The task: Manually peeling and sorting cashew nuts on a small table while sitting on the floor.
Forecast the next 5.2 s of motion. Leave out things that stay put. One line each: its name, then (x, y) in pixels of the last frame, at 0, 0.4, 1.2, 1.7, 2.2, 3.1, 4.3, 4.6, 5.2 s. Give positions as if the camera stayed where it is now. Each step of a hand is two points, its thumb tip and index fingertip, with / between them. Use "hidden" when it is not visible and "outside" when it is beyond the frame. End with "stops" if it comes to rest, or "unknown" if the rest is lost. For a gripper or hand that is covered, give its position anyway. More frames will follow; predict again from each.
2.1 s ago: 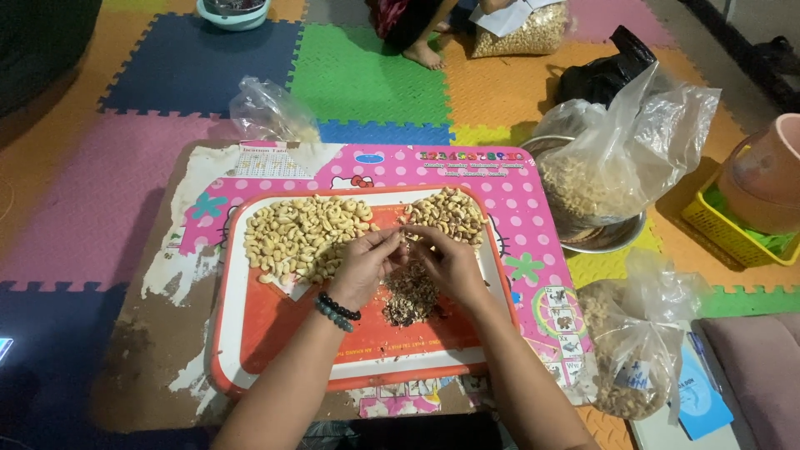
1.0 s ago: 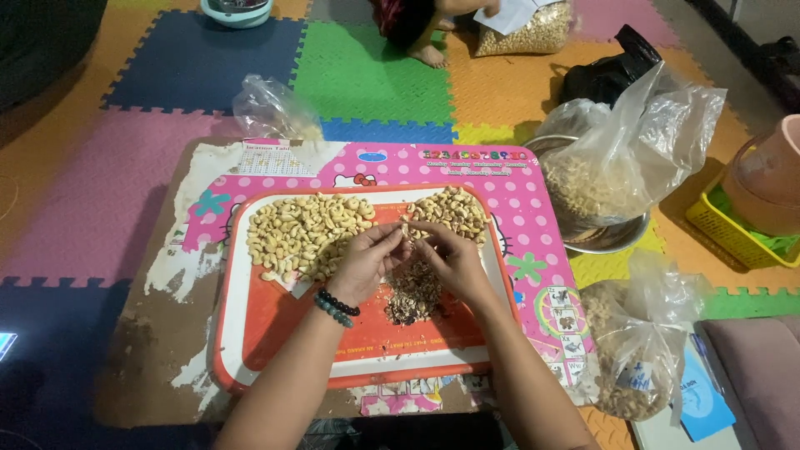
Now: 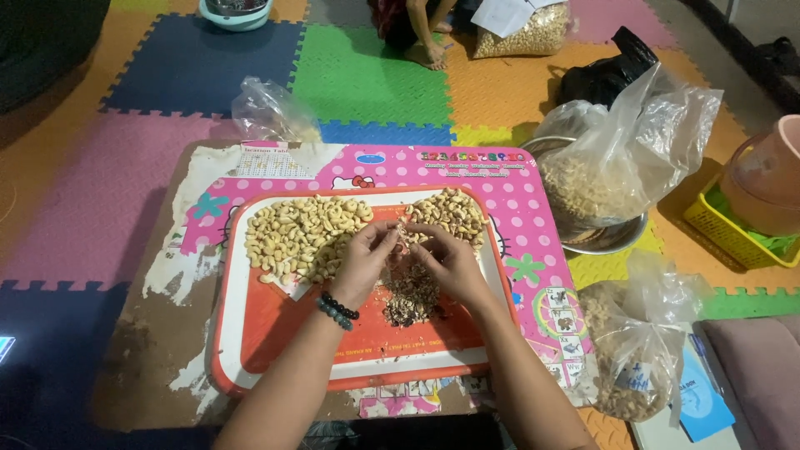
left hand: (394, 235)/(397, 228) (398, 234)/(400, 231) (403, 239)/(402, 224) stops
right hand: (407, 250)/(402, 227) (413, 250)/(402, 232) (408, 248)/(405, 222) (414, 248)/(407, 228) (417, 240)/(408, 227) (424, 240)/(412, 228) (416, 241)/(411, 225) stops

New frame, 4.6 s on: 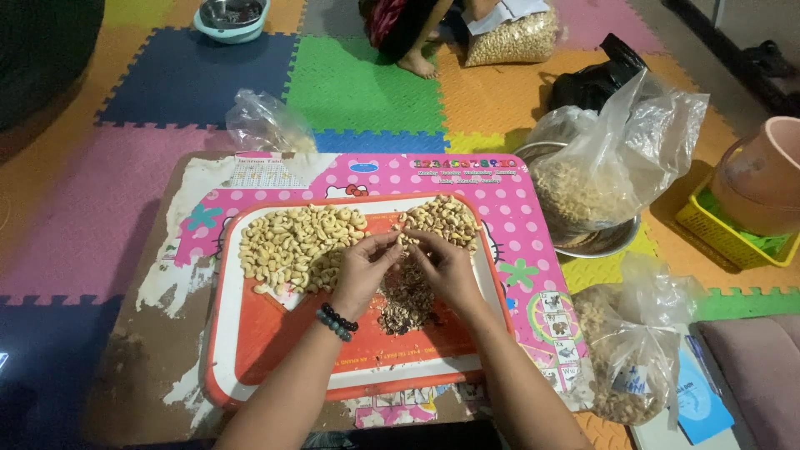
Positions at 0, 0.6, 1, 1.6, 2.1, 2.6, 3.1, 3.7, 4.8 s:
cashew nut: (402, 240) (402, 240) (402, 241) (401, 241) (400, 238) (402, 240) (392, 240) (394, 243) (362, 236)
left hand: (401, 246)/(398, 234) (399, 248)/(395, 239) (397, 248)/(396, 238) (401, 246)/(396, 238) (391, 241)/(393, 234) (396, 245)/(397, 235) (384, 234)/(390, 233) (389, 237)/(395, 241) (366, 238)/(365, 225)
right hand: (407, 247)/(401, 230) (409, 251)/(402, 233) (408, 249)/(402, 233) (407, 250)/(402, 233) (410, 244)/(403, 228) (414, 243)/(405, 227) (405, 252)/(397, 240) (404, 259)/(396, 239) (465, 244)/(471, 209)

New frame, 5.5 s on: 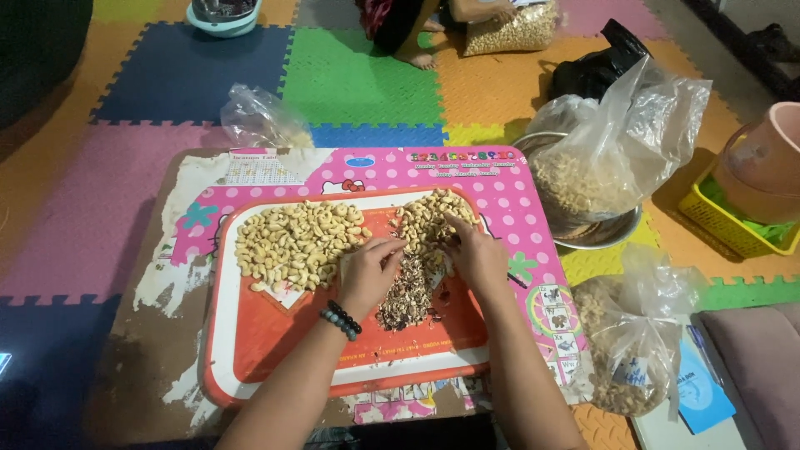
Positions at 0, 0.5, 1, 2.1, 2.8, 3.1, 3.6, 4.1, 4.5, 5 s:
small dark peeling knife: (516, 280) hidden hidden hidden hidden (481, 289) (482, 288) (482, 287) (483, 286) (508, 286)
cashew nut: hidden (413, 249) (401, 237) (400, 236) (398, 235) (402, 239) (400, 238) (401, 236) (404, 237) (405, 242)
left hand: (398, 256)/(407, 246) (406, 250)/(411, 240) (391, 235)/(395, 236) (396, 239)/(396, 237) (396, 238)/(394, 236) (397, 243)/(396, 240) (396, 240)/(395, 237) (397, 238)/(396, 237) (400, 241)/(397, 237) (402, 246)/(396, 240)
right hand: (447, 251)/(445, 220) (409, 251)/(415, 211) (405, 243)/(398, 224) (405, 248)/(399, 236) (402, 248)/(398, 230) (407, 247)/(401, 235) (407, 247)/(399, 232) (404, 246)/(397, 230) (412, 237)/(405, 227) (412, 247)/(402, 232)

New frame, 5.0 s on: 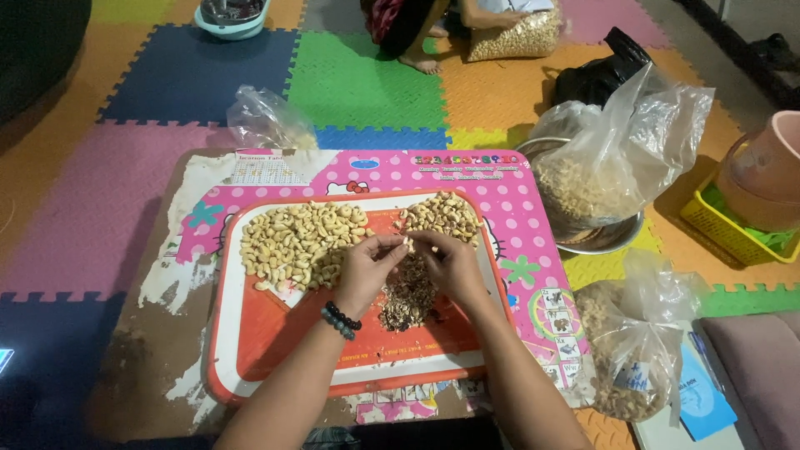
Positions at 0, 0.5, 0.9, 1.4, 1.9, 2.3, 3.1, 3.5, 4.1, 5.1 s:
small dark peeling knife: (511, 289) (533, 289) hidden hidden hidden (486, 283) (487, 285) hidden hidden (484, 284)
cashew nut: hidden hidden (413, 249) (400, 236) stops
left hand: (406, 248)/(400, 242) (379, 241)/(379, 227) (406, 249)/(408, 246) (391, 237)/(397, 233) (398, 240)/(398, 231) (401, 240)/(400, 234) (402, 242)/(396, 230) (400, 244)/(394, 232) (403, 243)/(399, 237) (398, 238)/(399, 233)
right hand: (415, 248)/(406, 234) (447, 276)/(456, 260) (409, 256)/(416, 220) (407, 249)/(398, 228) (405, 252)/(399, 229) (411, 245)/(403, 238) (414, 244)/(404, 234) (405, 253)/(398, 233) (411, 250)/(404, 236) (411, 246)/(401, 231)

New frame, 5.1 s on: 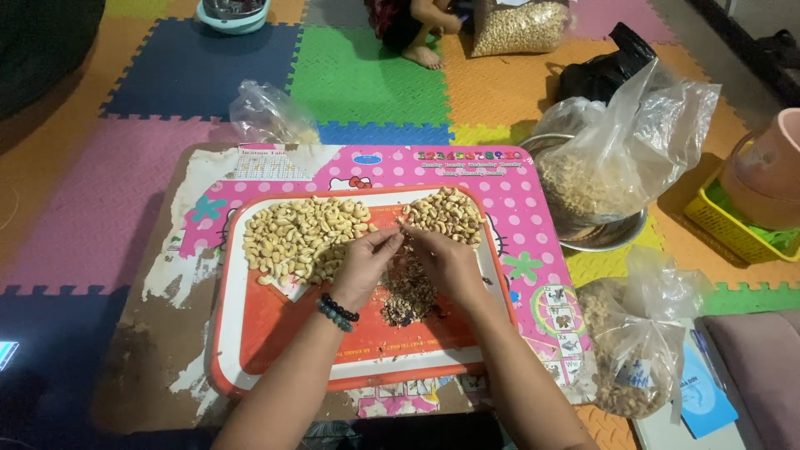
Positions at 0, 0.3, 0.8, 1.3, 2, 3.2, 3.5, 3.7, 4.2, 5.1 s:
small dark peeling knife: (486, 280) (486, 282) (486, 285) hidden hidden hidden (547, 287) (534, 286) hidden hidden
cashew nut: (404, 233) (402, 230) (402, 234) (400, 234) (403, 233) (385, 229) hidden hidden hidden hidden
left hand: (400, 234)/(402, 228) (395, 230)/(403, 231) (395, 231)/(402, 233) (394, 231)/(401, 229) (398, 236)/(402, 232) (389, 232)/(387, 230) (368, 229)/(363, 211) (391, 241)/(391, 224) (402, 245)/(406, 233) (402, 230)/(399, 216)
right hand: (413, 241)/(403, 227) (412, 246)/(406, 230) (412, 242)/(404, 231) (406, 244)/(400, 228) (411, 250)/(405, 233) (462, 225)/(462, 201) (472, 246)/(482, 212) (459, 258)/(464, 225) (410, 250)/(426, 204) (404, 244)/(398, 224)

